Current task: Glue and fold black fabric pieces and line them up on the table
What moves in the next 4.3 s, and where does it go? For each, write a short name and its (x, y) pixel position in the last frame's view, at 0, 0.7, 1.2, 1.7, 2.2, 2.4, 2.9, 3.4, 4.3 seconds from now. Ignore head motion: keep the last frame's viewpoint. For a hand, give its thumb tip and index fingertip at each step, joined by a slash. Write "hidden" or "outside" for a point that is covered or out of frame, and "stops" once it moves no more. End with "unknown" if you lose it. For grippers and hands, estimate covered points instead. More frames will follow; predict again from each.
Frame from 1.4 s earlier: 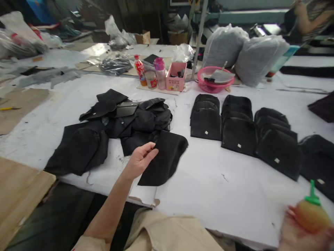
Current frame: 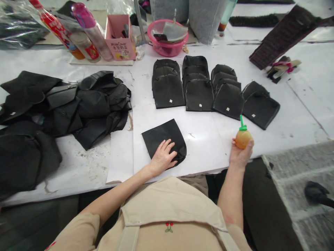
black fabric piece: (163, 142) (164, 142) (169, 151) (169, 148) (170, 145) (169, 145) (169, 146) (167, 151) (165, 143)
glue bottle with green nozzle: (243, 138) (242, 138) (242, 137) (244, 138) (245, 138) (245, 138) (244, 138) (244, 138) (213, 143)
left hand: (176, 161)/(175, 155) (181, 153)/(181, 153) (157, 138)/(157, 141) (157, 111)/(158, 111) (168, 143)/(169, 140) (168, 142)/(167, 132) (164, 130)/(165, 133) (169, 124)/(167, 126) (183, 159)/(182, 136)
right hand: (252, 139)/(247, 137) (251, 140)/(246, 137) (251, 140)/(246, 137) (253, 140)/(247, 137) (252, 140)/(247, 137) (251, 139)/(248, 137) (252, 139)/(248, 138) (253, 140)/(246, 137) (212, 143)/(218, 137)

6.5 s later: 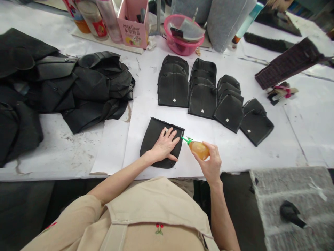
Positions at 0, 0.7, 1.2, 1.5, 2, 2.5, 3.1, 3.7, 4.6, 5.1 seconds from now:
glue bottle with green nozzle: (199, 149) (198, 158) (198, 165) (198, 168) (198, 170) (198, 174) (197, 175) (197, 175) (194, 180) (200, 181)
left hand: (176, 160)/(178, 138) (176, 160)/(178, 138) (176, 159)/(178, 138) (175, 158)/(176, 140) (170, 167)/(174, 147) (171, 166)/(174, 145) (171, 166)/(174, 145) (171, 166)/(174, 145) (167, 161)/(175, 147) (168, 160)/(175, 146)
right hand: (194, 151)/(202, 142) (194, 159)/(202, 151) (193, 166)/(202, 157) (193, 169)/(202, 160) (193, 172)/(202, 163) (193, 177)/(203, 167) (193, 178)/(203, 169) (194, 178)/(203, 169) (191, 184)/(200, 173) (197, 185)/(206, 174)

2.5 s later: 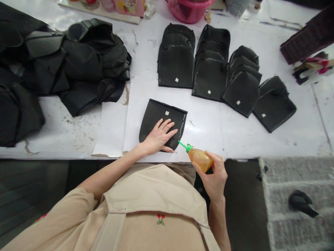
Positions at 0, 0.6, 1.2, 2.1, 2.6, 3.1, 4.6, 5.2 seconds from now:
glue bottle with green nozzle: (200, 159) (200, 159) (200, 160) (196, 165) (202, 166) (209, 168) (202, 167) (198, 169)
left hand: (172, 151)/(176, 130) (173, 151)/(176, 130) (173, 150)/(176, 130) (169, 146)/(177, 132) (170, 145)/(177, 131) (181, 139)/(182, 124) (172, 143)/(175, 128) (174, 140)/(176, 128)
right hand: (195, 162)/(206, 152) (195, 162)/(206, 154) (195, 163)/(207, 154) (192, 169)/(202, 159) (199, 169)/(209, 159) (204, 170)/(217, 164) (195, 169)/(208, 163) (192, 172)/(205, 165)

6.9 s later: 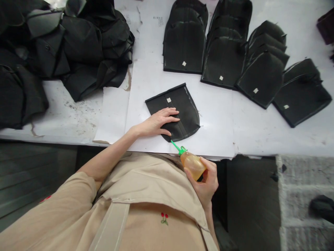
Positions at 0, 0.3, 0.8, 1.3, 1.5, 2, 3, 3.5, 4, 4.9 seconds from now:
black fabric piece: (174, 113) (174, 113) (175, 113) (179, 112) (178, 112) (179, 115) (180, 117) stops
glue bottle with green nozzle: (192, 165) (193, 163) (197, 163) (218, 166) (220, 168) (212, 165) (213, 164) (211, 164) (204, 165) (191, 163)
left hand: (172, 135)/(181, 121) (172, 135)/(181, 121) (174, 135)/(182, 121) (183, 132)/(186, 118) (187, 132)/(187, 119) (190, 131)/(187, 120) (190, 130)/(187, 120) (190, 130)/(186, 120) (187, 131)/(186, 119) (178, 119)/(178, 116)
right hand: (186, 169)/(201, 159) (187, 167)/(202, 158) (192, 167)/(205, 158) (225, 169)/(224, 160) (222, 170)/(228, 164) (204, 166)/(223, 165) (204, 164)/(224, 164) (203, 163)/(222, 163) (196, 166)/(214, 163) (183, 166)/(200, 160)

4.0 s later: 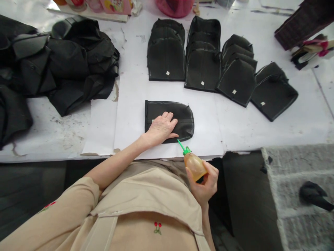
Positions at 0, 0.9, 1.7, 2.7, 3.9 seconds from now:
black fabric piece: (169, 121) (169, 121) (170, 121) (171, 122) (187, 124)
glue bottle with green nozzle: (194, 165) (181, 165) (168, 161) (195, 166) (272, 190)
left hand: (176, 134)/(174, 123) (166, 123)/(166, 120) (149, 126)/(144, 128) (150, 125)/(145, 129) (178, 131)/(175, 109)
right hand: (187, 167)/(203, 162) (175, 169)/(189, 160) (165, 167)/(175, 155) (188, 167)/(204, 161) (292, 201)/(268, 180)

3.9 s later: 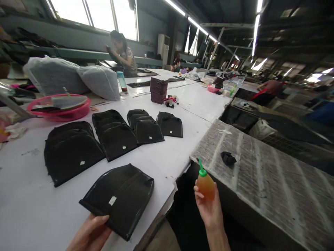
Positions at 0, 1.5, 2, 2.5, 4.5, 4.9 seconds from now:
black fabric piece: (120, 197) (191, 135) (196, 135) (193, 137) hidden hidden
glue bottle with green nozzle: (206, 185) hidden hidden (215, 196) hidden (129, 188)
left hand: (109, 217)/(99, 195) (187, 144)/(184, 138) (187, 140)/(187, 134) (187, 143)/(184, 138) outside outside

